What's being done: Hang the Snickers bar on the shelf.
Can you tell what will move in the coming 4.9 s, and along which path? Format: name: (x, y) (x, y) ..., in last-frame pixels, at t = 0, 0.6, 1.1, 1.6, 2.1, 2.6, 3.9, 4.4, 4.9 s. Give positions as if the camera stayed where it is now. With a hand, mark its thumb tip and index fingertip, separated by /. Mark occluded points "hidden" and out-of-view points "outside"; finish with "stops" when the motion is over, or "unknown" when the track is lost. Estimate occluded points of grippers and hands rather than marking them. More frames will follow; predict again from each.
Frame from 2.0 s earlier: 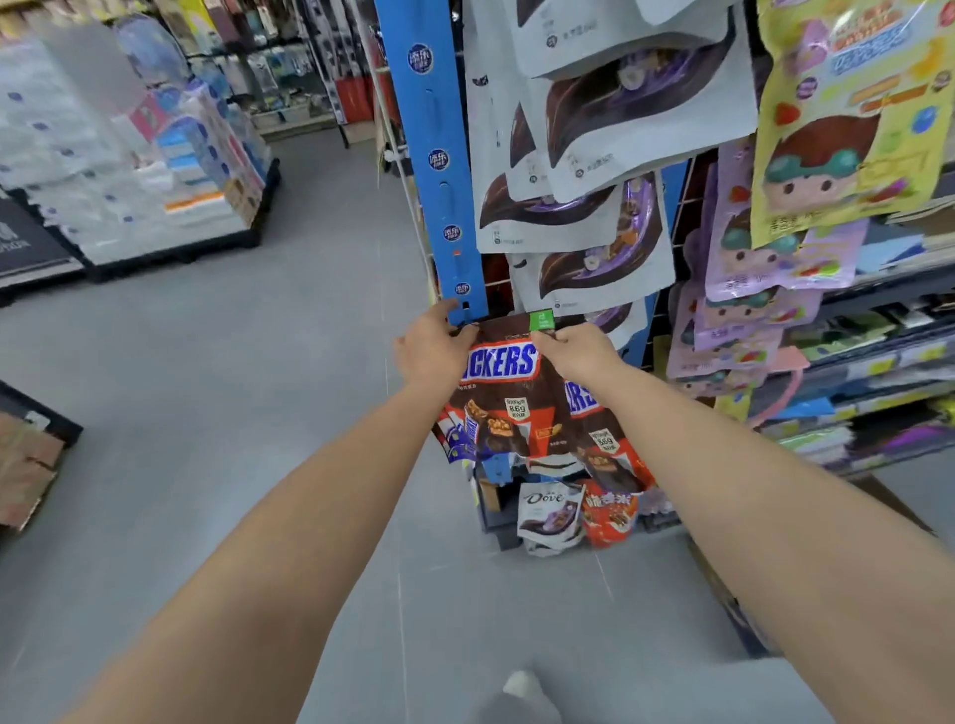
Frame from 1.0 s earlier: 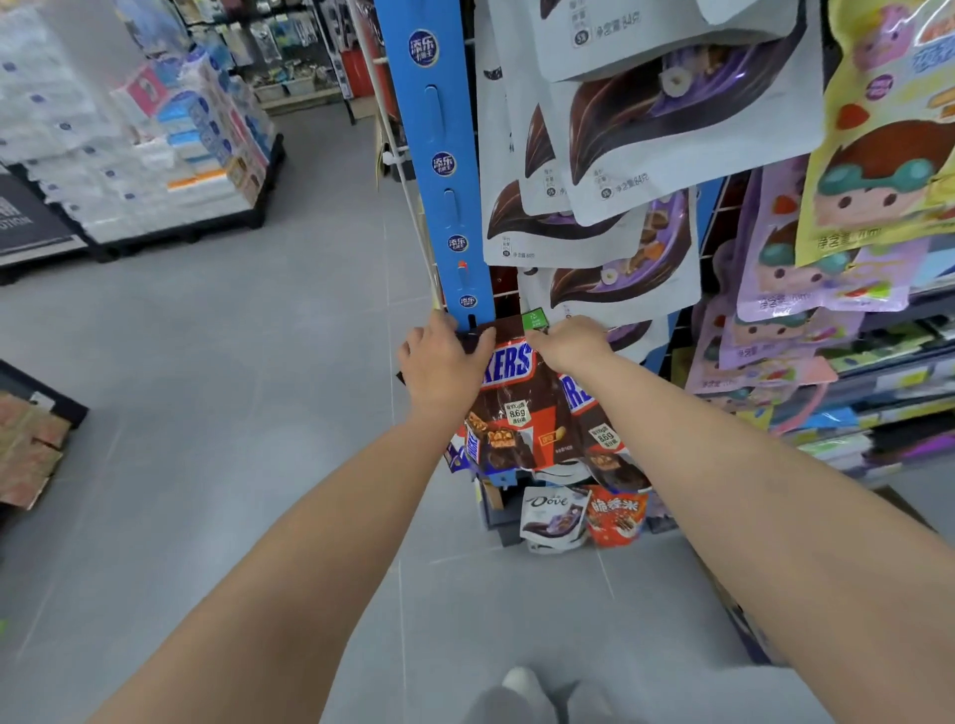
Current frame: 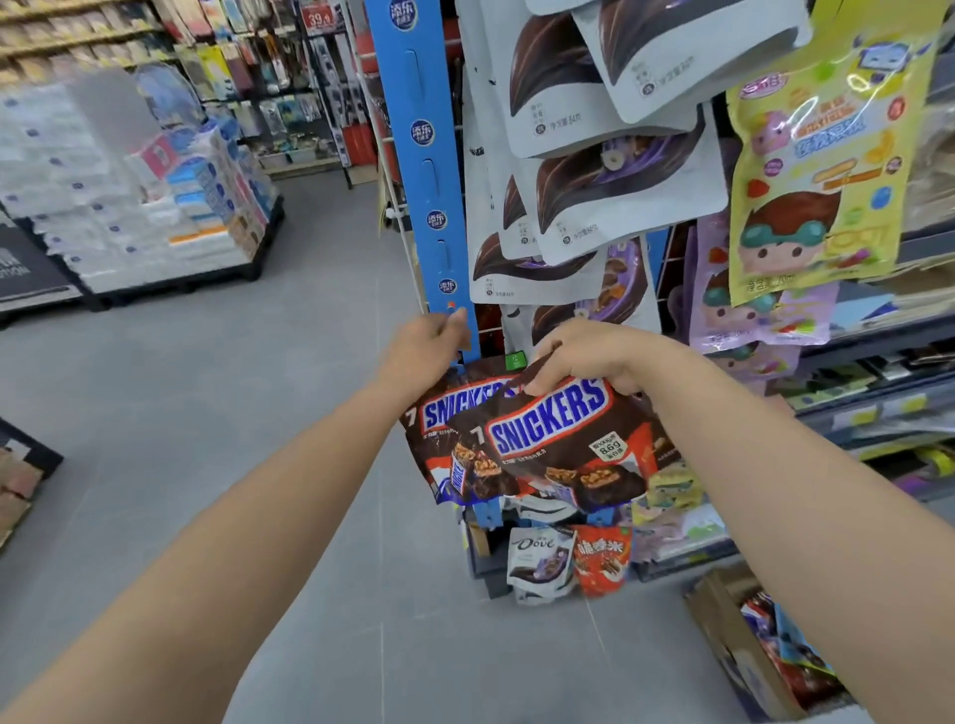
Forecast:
brown Snickers bag: (560, 437) (474, 406) (472, 376) (470, 385) (471, 397) (448, 387) stops
left hand: (464, 310)/(467, 340) (440, 340)/(434, 339) (439, 290)/(431, 299) (438, 303)/(426, 317) (453, 343)/(445, 347) (676, 436)/(670, 443) (827, 560)/(817, 558) (766, 595)/(765, 592) (775, 595)/(783, 599)
right hand: (525, 393)/(532, 381) (502, 329)/(515, 322) (509, 294)/(521, 300) (505, 296)/(518, 300) (521, 345)/(528, 358) (701, 454)/(698, 469) (935, 608)/(918, 616) (847, 597)/(858, 610) (831, 613)/(853, 643)

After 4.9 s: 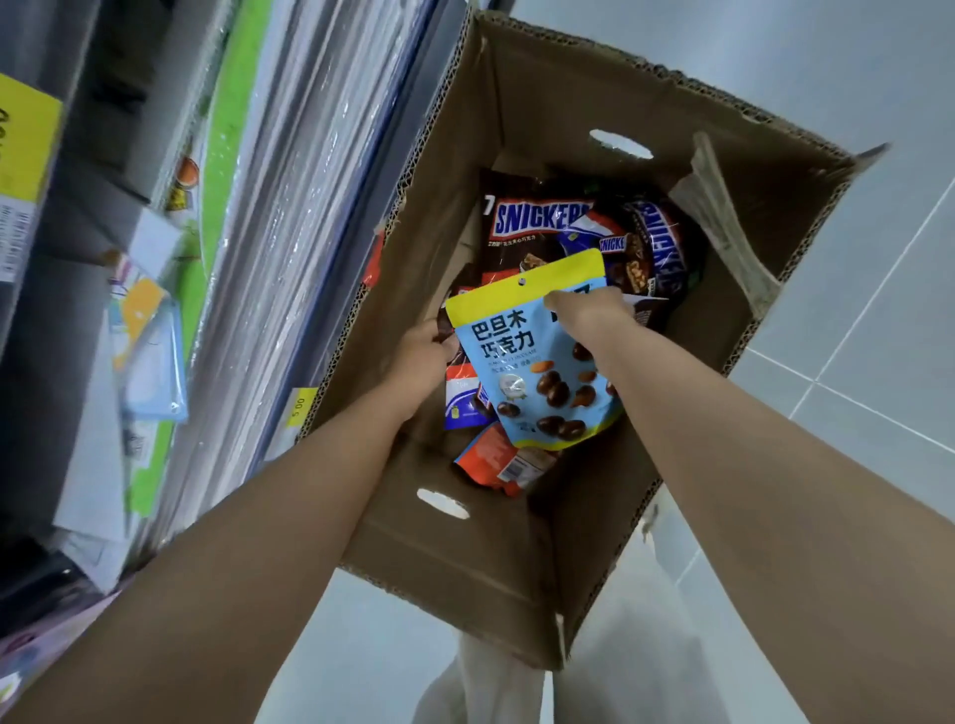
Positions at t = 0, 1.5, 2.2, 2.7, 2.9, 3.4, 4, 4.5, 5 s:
brown Snickers bag: (534, 231) (527, 228) outside hidden hidden hidden hidden hidden hidden
brown Snickers bag: (464, 373) (612, 320) hidden hidden hidden hidden hidden hidden hidden
blue and yellow chocolate almond pouch: (537, 352) (557, 412) stops
left hand: (456, 341)/(470, 340) (587, 230)/(579, 231) outside unknown
right hand: (549, 293)/(608, 295) (664, 289)/(688, 267) (912, 52)/(792, 133) unknown

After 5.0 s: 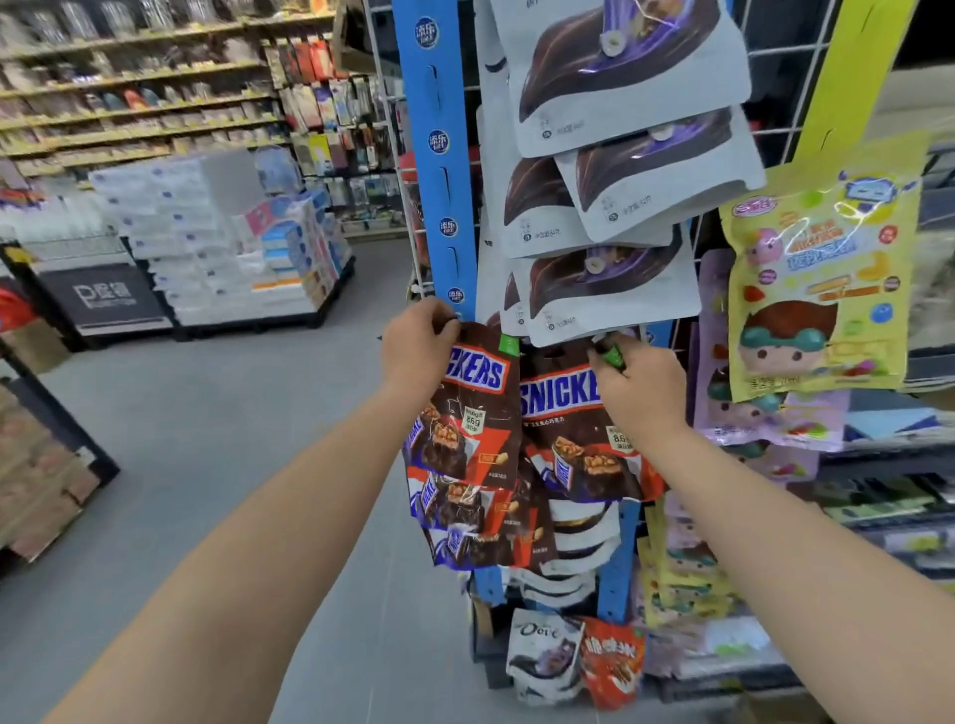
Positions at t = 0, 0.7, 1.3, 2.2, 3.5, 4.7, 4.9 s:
brown Snickers bag: (466, 406) (426, 416) (413, 422) (328, 468) stops
brown Snickers bag: (582, 421) (599, 455) (554, 481) (495, 447) (459, 340) (444, 357) (444, 357)
left hand: (452, 318)/(451, 317) (450, 311)/(436, 313) (450, 312)/(431, 316) (451, 311)/(444, 327) (452, 239)/(448, 252) (523, 398)/(520, 405) (659, 474)/(650, 483)
right hand: (597, 349)/(600, 355) (624, 378)/(628, 401) (568, 385)/(574, 411) (506, 358)/(524, 382) (465, 310)/(471, 241) (551, 393)/(538, 393) (693, 483)/(676, 487)

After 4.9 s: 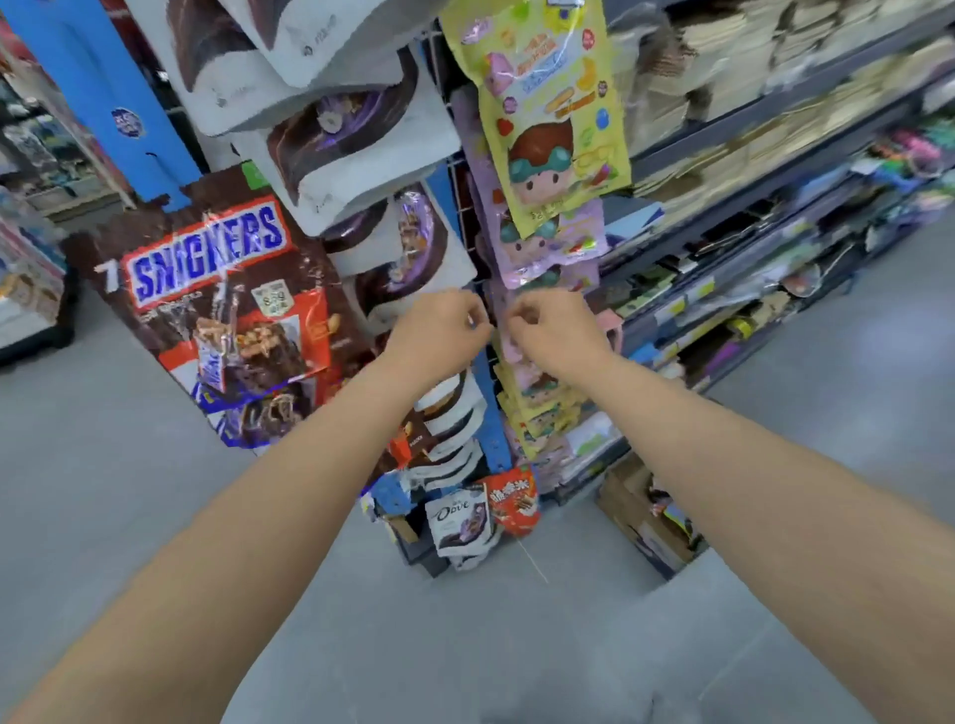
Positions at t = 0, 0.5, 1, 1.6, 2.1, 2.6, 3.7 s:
brown Snickers bag: hidden (672, 483) (672, 483) (672, 483) (681, 488) (714, 470) (720, 500)
left hand: (485, 321)/(481, 332) (708, 354)/(701, 363) (707, 392)/(701, 393) (674, 468)/(674, 462) (667, 494)/(666, 491) (681, 483)/(690, 480) (688, 475)/(679, 475)
right hand: (513, 316)/(502, 327) (809, 359)/(809, 376) (785, 392)/(777, 401) (729, 463)/(724, 469) (721, 485)/(715, 487) (722, 451)/(718, 467) (732, 497)/(734, 495)

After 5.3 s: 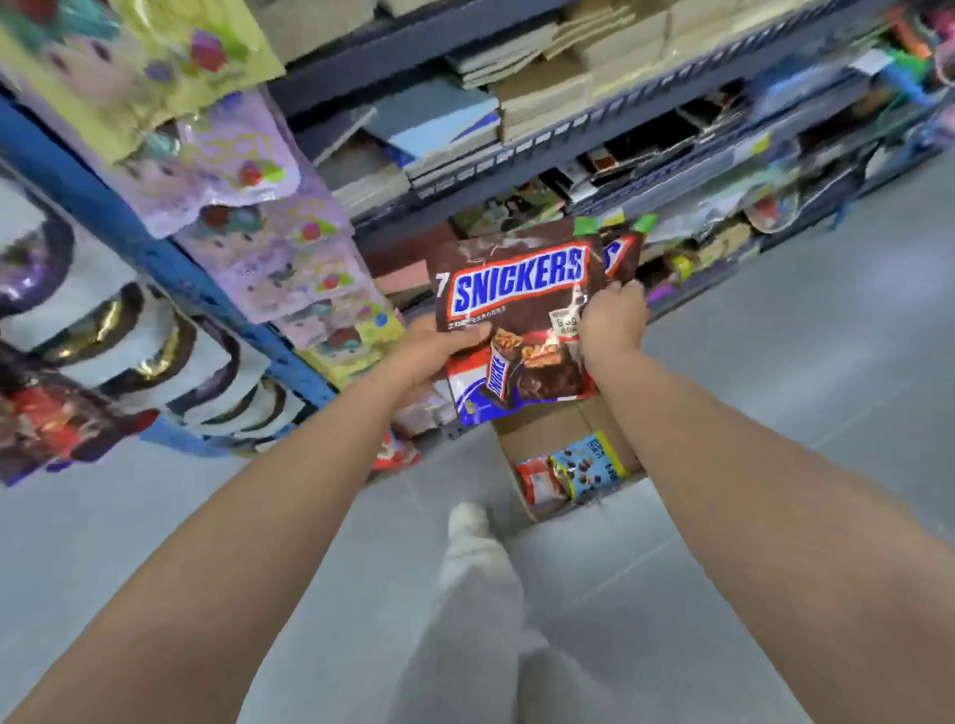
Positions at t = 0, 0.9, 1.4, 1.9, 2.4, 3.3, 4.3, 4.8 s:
brown Snickers bag: (516, 321) outside hidden hidden hidden hidden hidden hidden
brown Snickers bag: (616, 261) outside hidden outside hidden hidden outside outside
left hand: (493, 336)/(490, 324) outside outside outside unknown
right hand: (612, 297)/(611, 293) outside unknown

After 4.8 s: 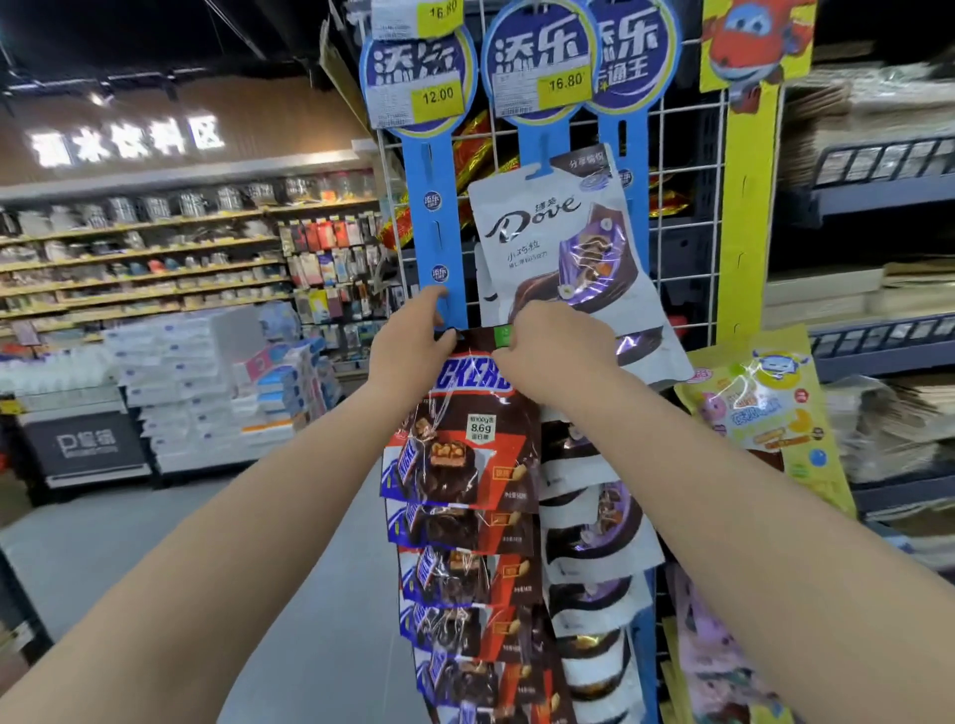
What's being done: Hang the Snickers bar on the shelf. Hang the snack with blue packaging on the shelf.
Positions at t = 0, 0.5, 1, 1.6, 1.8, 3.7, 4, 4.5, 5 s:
brown Snickers bag: (463, 422) (447, 390) (452, 392) (449, 409) (446, 402) hidden hidden hidden hidden
left hand: (451, 325)/(445, 288) (438, 301)/(422, 309) (440, 290)/(425, 290) (434, 338)/(426, 342) (471, 357)/(470, 364) outside outside outside outside
right hand: (501, 340)/(520, 341) (451, 365)/(457, 323) (453, 386)/(461, 316) (468, 392)/(458, 366) (503, 419)/(489, 418) outside outside outside outside

